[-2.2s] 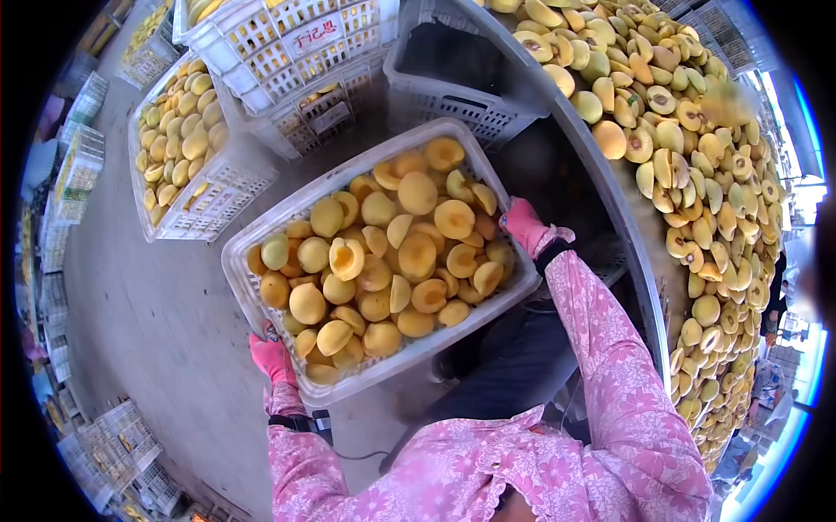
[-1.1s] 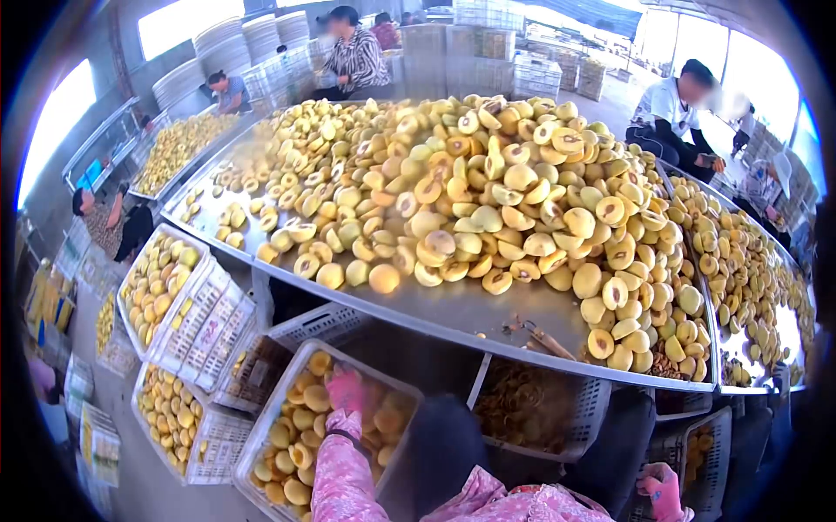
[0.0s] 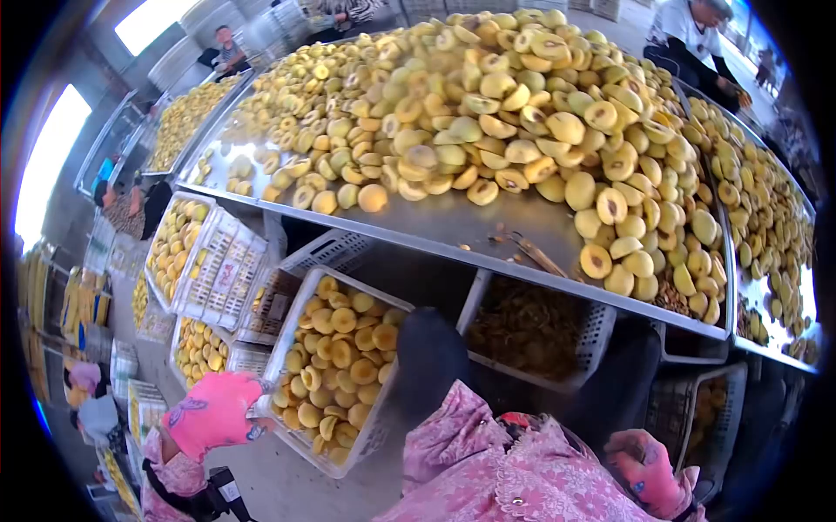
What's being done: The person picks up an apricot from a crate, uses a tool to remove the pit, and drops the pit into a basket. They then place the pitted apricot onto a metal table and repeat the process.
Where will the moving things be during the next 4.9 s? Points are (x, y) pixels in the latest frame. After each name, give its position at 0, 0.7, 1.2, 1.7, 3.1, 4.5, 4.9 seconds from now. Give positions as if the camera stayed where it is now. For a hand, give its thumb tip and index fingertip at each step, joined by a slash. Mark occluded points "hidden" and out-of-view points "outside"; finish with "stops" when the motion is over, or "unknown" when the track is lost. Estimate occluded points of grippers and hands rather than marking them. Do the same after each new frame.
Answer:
wooden-handled pitting tool: (533, 252) (533, 252) (531, 251) (553, 242) (573, 346) (540, 357) (527, 359)
yellow apricot half: (482, 192) (482, 192) (482, 192) (490, 193) (557, 328) (542, 347) (542, 348)
left hand: (271, 434)/(269, 397) (418, 180)/(402, 168) (461, 169)/(456, 162) (497, 201)/(493, 182) (555, 308)/(568, 300) (554, 330)/(548, 326) (554, 327)/(550, 324)
right hand: (619, 459)/(617, 439) (646, 388)/(646, 370) (554, 257)/(555, 242) (559, 251)/(562, 240) (578, 368)/(582, 348) (557, 361)/(551, 378) (529, 375)/(529, 366)

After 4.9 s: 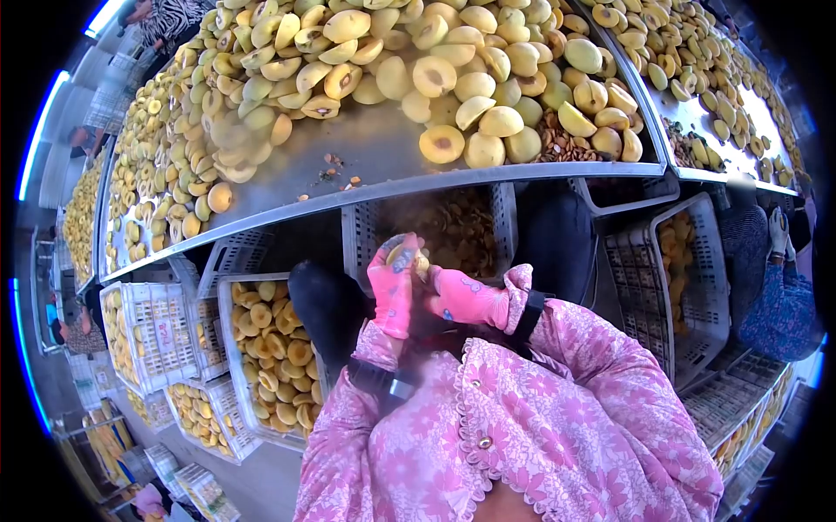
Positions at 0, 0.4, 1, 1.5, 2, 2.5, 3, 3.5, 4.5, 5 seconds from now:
wooden-handled pitting tool: (426, 275) (419, 277) (415, 259) (421, 291) (466, 262) (501, 224) (441, 232) (437, 242) (430, 280) (434, 263)
yellow apricot half: (418, 264) (414, 255) (256, 288) hidden hidden hidden hidden hidden hidden hidden
yellow apricot half: (441, 144) (441, 144) (441, 144) (441, 144) (441, 144) (426, 143) (410, 219) (422, 229) hidden hidden
left hand: (411, 239)/(410, 236) (399, 236)/(407, 227) (230, 280)/(242, 263) (308, 334)/(292, 321) (371, 144)/(365, 142) (433, 139)/(425, 129) (391, 207)/(409, 183) (408, 202)/(415, 197) (251, 264)/(242, 260) (234, 162)/(235, 167)
right hand: (423, 296)/(421, 285) (416, 295)/(434, 302) (416, 276)/(422, 265) (423, 309)/(430, 302) (463, 288)/(463, 270) (498, 251)/(495, 240) (442, 264)/(451, 254) (436, 269)/(443, 253) (432, 304)/(445, 293) (431, 285)/(442, 283)

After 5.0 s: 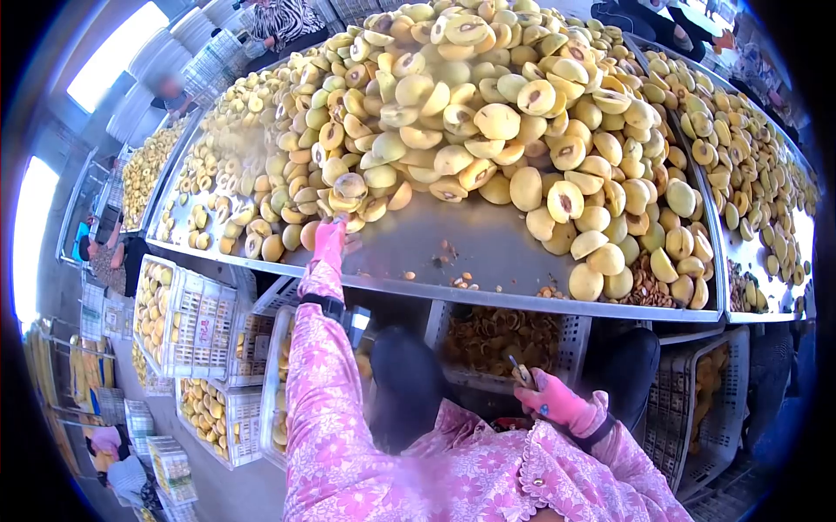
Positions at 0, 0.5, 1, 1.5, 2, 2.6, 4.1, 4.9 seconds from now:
wooden-handled pitting tool: (522, 375) (514, 353) (535, 341) (520, 366) (526, 376) (514, 371) (491, 376) (509, 365)
yellow apricot half: hidden (400, 269) (505, 349) (515, 347) (506, 361) (504, 359) (481, 356) (467, 351)
left hand: (347, 213)/(343, 215) (390, 273)/(391, 258) (510, 348)/(509, 323) (507, 348)/(511, 332) (491, 341)/(505, 330) (496, 340)/(500, 332) (477, 341)/(477, 337) (470, 337)/(469, 329)
right hand: (516, 393)/(523, 392) (510, 375)/(506, 364) (527, 359)/(536, 340) (510, 391)/(513, 381) (521, 397)/(528, 387) (512, 392)/(519, 385) (493, 395)/(497, 383) (502, 383)/(510, 386)

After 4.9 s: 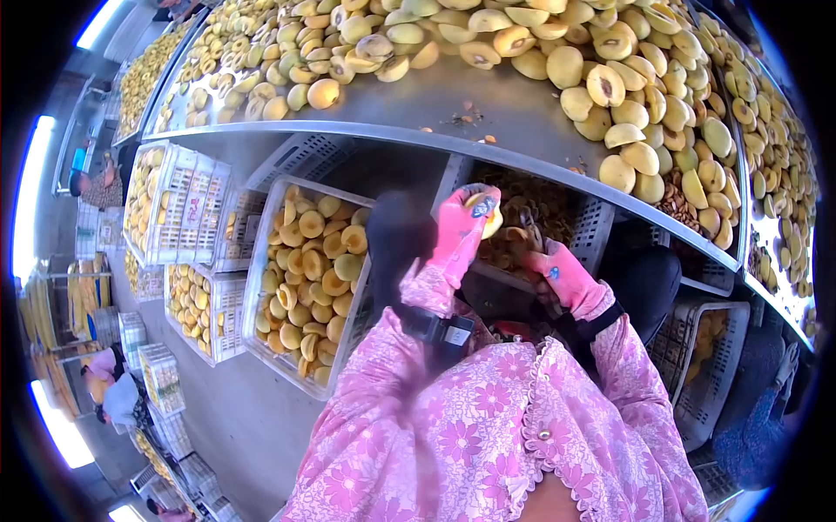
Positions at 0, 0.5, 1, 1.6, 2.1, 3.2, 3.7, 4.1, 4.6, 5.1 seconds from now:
wooden-handled pitting tool: (533, 236) (511, 252) (612, 248) (664, 358) (661, 393) (616, 216) (577, 217) (596, 195) (578, 242) (560, 242)
yellow apricot half: (485, 215) (281, 297) hidden hidden hidden hidden hidden hidden hidden hidden
yellow apricot half: hidden hidden hidden hidden hidden (547, 164) (542, 197) (542, 218) (538, 211) (536, 223)
left hand: (492, 196)/(490, 191) (307, 307)/(299, 293) (380, 153)/(380, 132) (299, 379)/(312, 347) (316, 409)/(320, 382) (559, 123)/(575, 137) (544, 158)/(554, 166) (550, 221)/(562, 189) (548, 214)/(554, 187) (535, 193)/(553, 187)
right hand: (523, 256)/(530, 263) (502, 269)/(510, 273) (601, 269)/(596, 263) (656, 368)/(650, 364) (649, 400)/(645, 395) (609, 242)/(609, 226) (567, 246)/(580, 236) (584, 220)/(590, 209) (565, 273)/(567, 265) (546, 274)/(557, 268)

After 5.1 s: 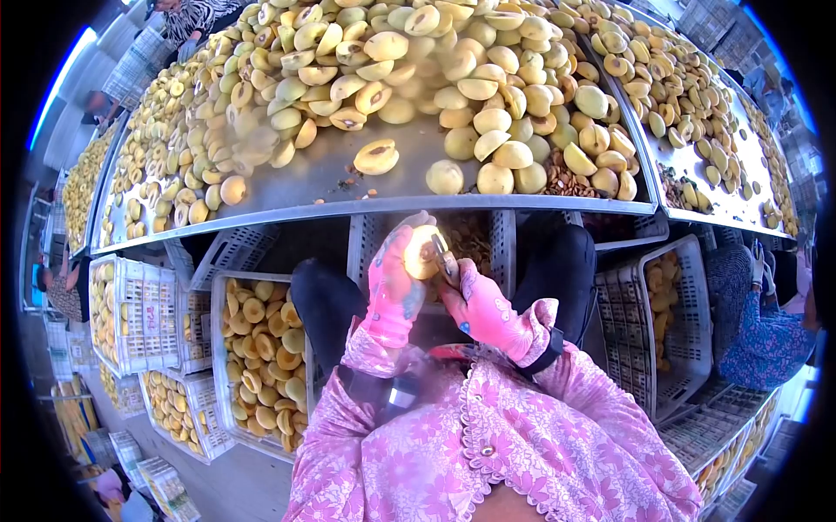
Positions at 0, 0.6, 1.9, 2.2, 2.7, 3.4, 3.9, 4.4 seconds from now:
wooden-handled pitting tool: (445, 261) (437, 278) (408, 288) (443, 259) (471, 238) (444, 208) (432, 220) (427, 270)
yellow apricot half: (423, 252) (423, 257) (248, 382) hidden hidden hidden hidden hidden
yellow apricot half: (376, 157) (376, 157) (376, 157) (376, 157) (404, 159) (412, 233) (403, 239) (383, 256)
left hand: (399, 228)/(418, 217) (423, 244)/(421, 235) (288, 395)/(266, 387) (220, 268)/(222, 260) (418, 156)/(391, 143) (417, 224)/(408, 206) (408, 241)/(399, 223) (351, 245)/(369, 234)
right hand: (443, 292)/(450, 283) (442, 282)/(440, 301) (408, 308)/(417, 306) (439, 281)/(446, 283) (466, 263)/(469, 260) (442, 231)/(449, 217) (421, 240)/(419, 232) (431, 300)/(430, 281)

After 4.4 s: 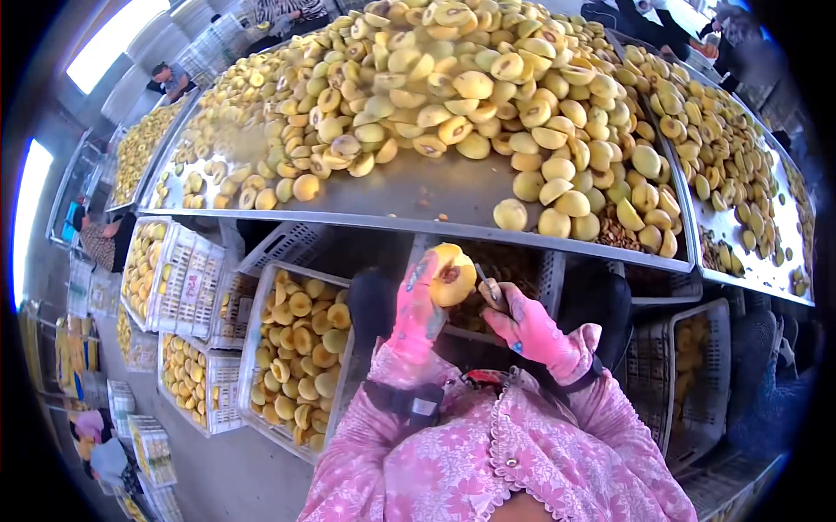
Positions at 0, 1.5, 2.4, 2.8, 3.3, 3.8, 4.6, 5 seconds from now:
wooden-handled pitting tool: (491, 291) (465, 299) (452, 310) (454, 310) (447, 303) (437, 299) (462, 269) (484, 328)
yellow apricot half: (449, 274) (449, 288) (438, 292) (438, 294) (435, 288) (432, 283) (422, 280) (253, 335)
left hand: (426, 257)/(442, 252) (447, 275)/(442, 264) (441, 282)/(439, 273) (443, 283)/(440, 273) (433, 275)/(428, 267) (423, 270)/(428, 262) (414, 268)/(415, 264) (253, 336)/(245, 328)
right hand: (490, 318)/(491, 301) (478, 313)/(481, 307) (461, 326)/(462, 321) (460, 328)/(462, 330) (449, 327)/(454, 328) (433, 322)/(443, 328) (473, 298)/(477, 289) (486, 341)/(494, 330)

